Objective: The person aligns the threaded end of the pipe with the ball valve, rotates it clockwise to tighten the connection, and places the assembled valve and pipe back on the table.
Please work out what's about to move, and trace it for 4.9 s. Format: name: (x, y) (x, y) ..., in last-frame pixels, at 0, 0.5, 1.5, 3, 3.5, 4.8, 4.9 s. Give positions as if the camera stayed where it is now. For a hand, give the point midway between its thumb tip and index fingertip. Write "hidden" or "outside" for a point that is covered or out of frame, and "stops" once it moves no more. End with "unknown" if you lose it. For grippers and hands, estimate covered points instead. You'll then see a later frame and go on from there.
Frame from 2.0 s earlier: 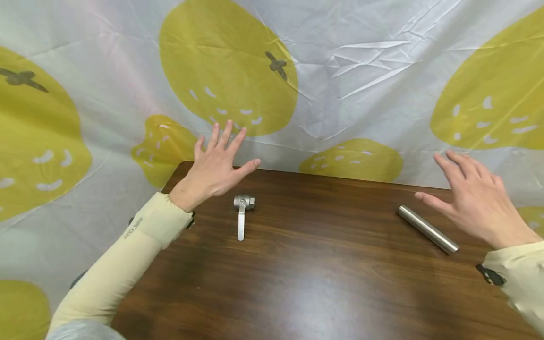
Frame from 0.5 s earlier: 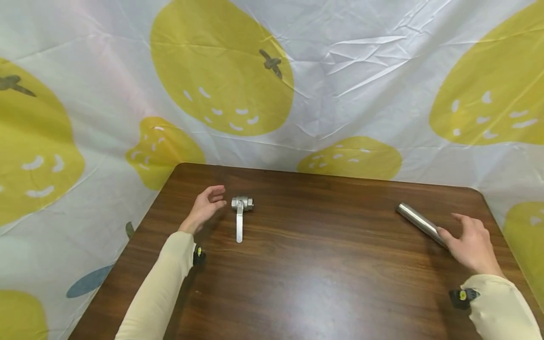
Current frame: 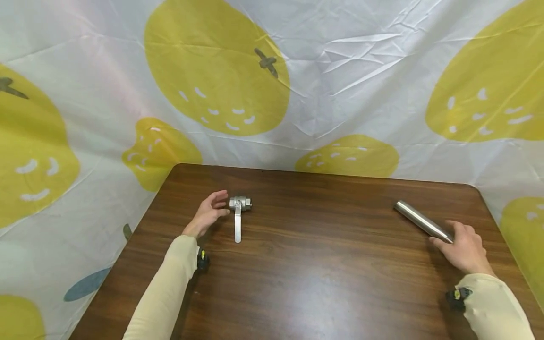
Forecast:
metal ball valve with lever handle: (240, 207) (239, 206) (239, 207) (238, 207) (237, 204) (252, 202) (252, 204)
steel pipe: (426, 224) (425, 224) (425, 225) (423, 223) (423, 218) (397, 205) (396, 206)
left hand: (234, 199) (240, 200) (247, 200) (245, 202) (243, 198) (258, 196) (259, 199)
right hand: (433, 225) (431, 228) (431, 232) (430, 228) (429, 224) (408, 214) (406, 214)

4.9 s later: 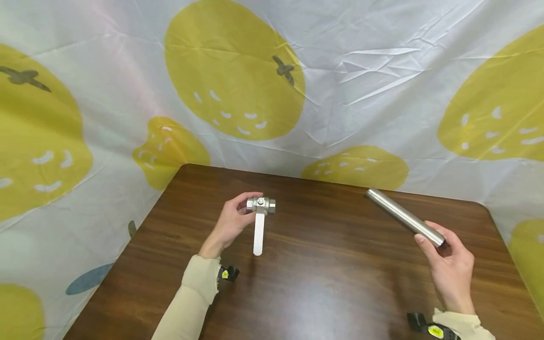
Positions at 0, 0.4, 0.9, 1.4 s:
metal ball valve with lever handle: (261, 208) (265, 218) (274, 220) (284, 221)
steel pipe: (406, 218) (396, 220) (382, 228) (369, 229)
left hand: (267, 203) (271, 211) (279, 213) (287, 213)
right hand: (416, 227) (409, 229) (399, 234) (386, 232)

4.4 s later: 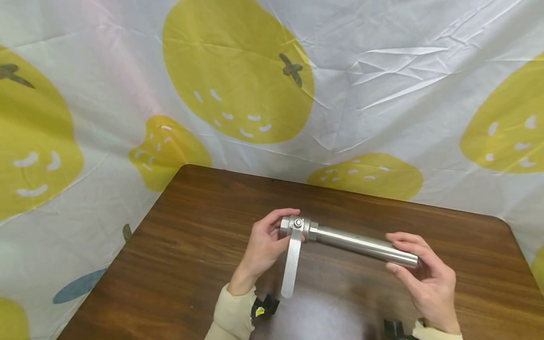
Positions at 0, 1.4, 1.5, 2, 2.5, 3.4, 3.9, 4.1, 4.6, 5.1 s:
metal ball valve with lever handle: (298, 230) (292, 230) (292, 231) (289, 231) stops
steel pipe: (366, 246) (356, 244) (356, 244) (355, 245) stops
right hand: (385, 249) (375, 246) (375, 246) (373, 247) (374, 244) (369, 248) (370, 250) (371, 250) (373, 249) (372, 245)

